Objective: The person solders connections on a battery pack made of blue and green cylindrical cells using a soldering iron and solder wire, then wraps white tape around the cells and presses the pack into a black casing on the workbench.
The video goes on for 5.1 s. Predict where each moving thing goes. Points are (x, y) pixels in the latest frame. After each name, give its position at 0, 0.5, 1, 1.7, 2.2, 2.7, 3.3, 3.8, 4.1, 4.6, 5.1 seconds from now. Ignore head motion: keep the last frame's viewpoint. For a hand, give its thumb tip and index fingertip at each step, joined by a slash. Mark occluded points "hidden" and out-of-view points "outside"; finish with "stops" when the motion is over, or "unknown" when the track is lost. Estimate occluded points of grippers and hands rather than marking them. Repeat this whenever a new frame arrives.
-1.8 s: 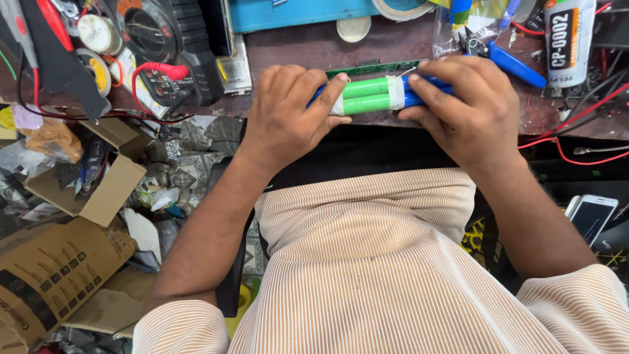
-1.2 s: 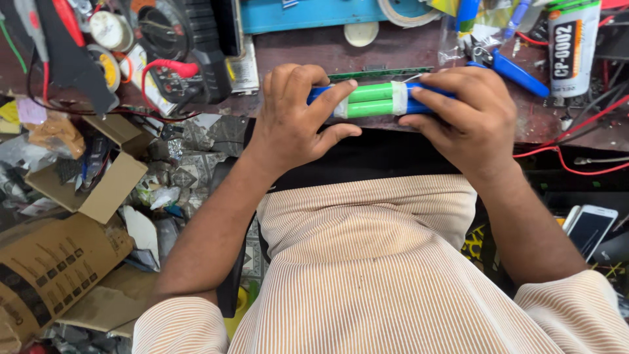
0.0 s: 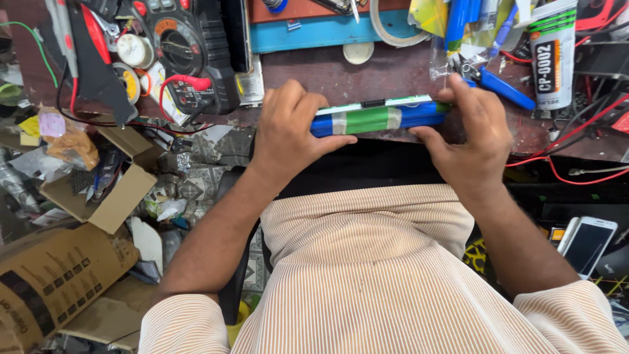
blue and green cell battery pack: (367, 118) (372, 125) (370, 129) (373, 129) (369, 125) (367, 130) (373, 146) (374, 141) (372, 142) (348, 122) (348, 107)
long black plastic battery casing: hidden hidden hidden hidden hidden hidden (334, 117) (340, 104) stops
left hand: (351, 143)/(322, 109) (344, 128)/(333, 123) (341, 127)/(341, 121) (340, 140)/(351, 120) (350, 139)/(348, 121) (351, 146)/(347, 127) (356, 161)/(353, 142) (358, 157)/(353, 140) (358, 161)/(353, 138) (342, 156)/(326, 84) (312, 128)/(309, 50)
right hand: (414, 126)/(451, 79) (437, 118)/(445, 94) (442, 120)/(439, 123) (426, 123)/(444, 106) (425, 148)/(438, 89) unknown

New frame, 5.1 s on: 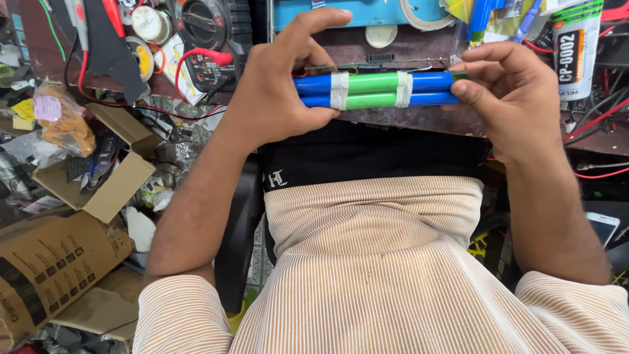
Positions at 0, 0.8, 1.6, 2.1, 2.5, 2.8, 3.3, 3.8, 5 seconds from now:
long black plastic battery casing: (378, 71) (378, 71) (378, 71) (378, 71) (378, 71) (378, 71) (378, 71) (375, 85) (379, 77)
left hand: (336, 108)/(344, 23) (323, 103)/(348, 47) (330, 100)/(337, 51) (337, 104)/(342, 49) (336, 107)/(349, 46) (336, 107)/(347, 46) (334, 106)/(342, 51) (301, 92)/(290, 72) (297, 78)/(302, 65)
right hand: (457, 83)/(468, 56) (462, 77)/(493, 58) (445, 83)/(458, 49) (440, 86)/(446, 68) (441, 83)/(442, 70) (440, 80)/(443, 66) (433, 97)/(443, 61) (450, 106)/(460, 73) (457, 89)/(477, 65)

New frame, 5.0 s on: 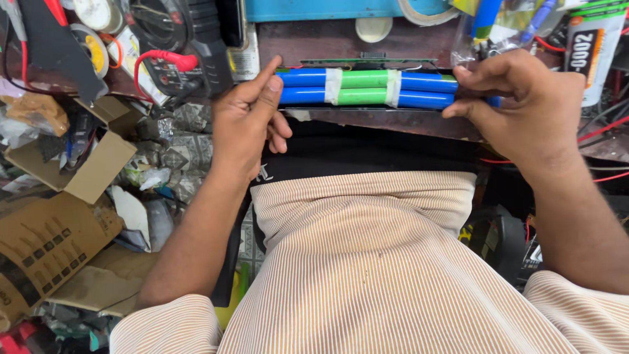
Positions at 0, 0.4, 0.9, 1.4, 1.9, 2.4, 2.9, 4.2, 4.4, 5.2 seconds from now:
blue and green cell battery pack: (364, 87) (361, 91) (364, 93) (369, 103) (360, 103) (368, 100) (367, 99) (358, 97) (368, 107) (396, 108)
long black plastic battery casing: (366, 88) (363, 93) (368, 97) (368, 106) (358, 107) (366, 104) (364, 104) (356, 102) (368, 114) (400, 110)
left hand: (276, 81)/(283, 61) (271, 84)/(278, 62) (395, 143)/(376, 105) (431, 145)/(415, 100) (422, 153)/(391, 131) (425, 150)/(396, 127) (421, 148)/(393, 123) (330, 124)/(312, 103) (306, 104)/(268, 72) (333, 157)/(345, 135)
right hand: (451, 98)/(474, 74) (444, 109)/(477, 75) (430, 128)/(486, 87) (446, 135)/(445, 115) (447, 128)/(434, 123) (447, 125)/(438, 121) (448, 122)/(439, 123) (401, 157)/(430, 125) (428, 136)/(457, 104) (425, 132)/(448, 129)

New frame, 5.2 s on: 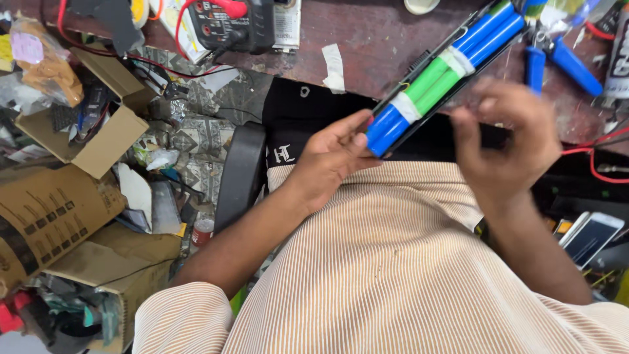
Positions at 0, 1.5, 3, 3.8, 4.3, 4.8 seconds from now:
blue and green cell battery pack: (432, 85) (444, 100) (448, 98) (453, 96) (456, 95) (429, 100)
long black plastic battery casing: (436, 88) (448, 103) (451, 100) (456, 98) (459, 97) (432, 103)
left hand: (361, 133)/(373, 114) (394, 161)/(407, 141) (415, 171)/(418, 132) (424, 167)/(408, 154) (427, 168)/(410, 157) (387, 157)/(387, 139)
right hand: (463, 109)/(490, 104) (410, 177)/(454, 139) (419, 172)/(441, 132) (428, 173)/(465, 134) (432, 175)/(467, 132) (456, 142)/(477, 119)

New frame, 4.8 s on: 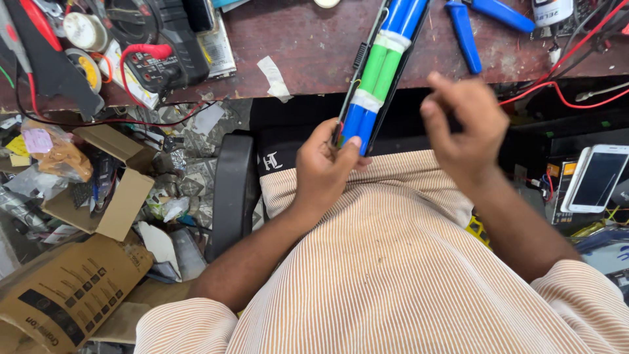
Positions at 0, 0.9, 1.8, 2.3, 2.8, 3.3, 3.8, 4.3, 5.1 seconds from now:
blue and green cell battery pack: (379, 72) outside outside (446, 12) outside outside outside outside outside
long black plastic battery casing: (383, 74) outside outside outside outside outside outside outside outside
left hand: (356, 138)/(353, 122) outside outside (448, 19)/outside outside outside outside outside outside
right hand: (415, 103)/(425, 74) (391, 60)/outside outside (489, 12)/outside outside outside outside outside outside

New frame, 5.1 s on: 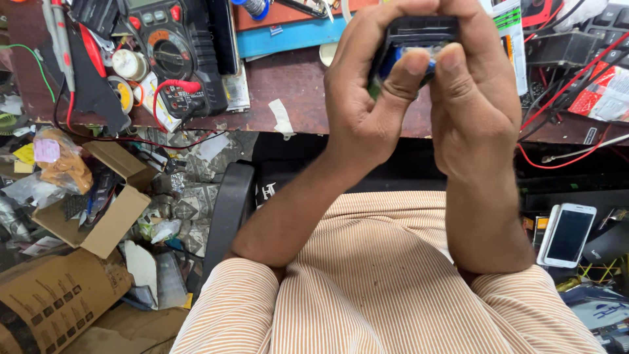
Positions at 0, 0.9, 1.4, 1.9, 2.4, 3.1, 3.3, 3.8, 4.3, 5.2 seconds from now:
blue and green cell battery pack: (408, 62) (407, 61) (411, 47) (348, 88) (363, 98) (358, 91) (354, 90) (351, 86) (352, 83) (355, 87)
long black plastic battery casing: (418, 34) (413, 36) (414, 30) (351, 72) (363, 96) (358, 94) (354, 93) (351, 87) (352, 84) (355, 88)
left hand: (419, 54)/(417, 26) (414, 54)/(408, 29) (402, 50)/(406, 34) (256, 61)/(289, 36) (315, 104)/(297, 87) (355, 130)/(333, 85) (361, 122)/(330, 73) (340, 101)/(327, 65) (330, 89)/(326, 60) (335, 82)/(329, 62)
right hand: (454, 51)/(431, 14) (454, 52)/(437, 14) (409, 39)/(428, 18) (392, 107)/(412, 32) (402, 107)/(402, 56) (388, 100)/(394, 77) (361, 106)/(372, 83) (349, 109)/(362, 74) (346, 100)/(360, 69) (403, 72)/(399, 64)

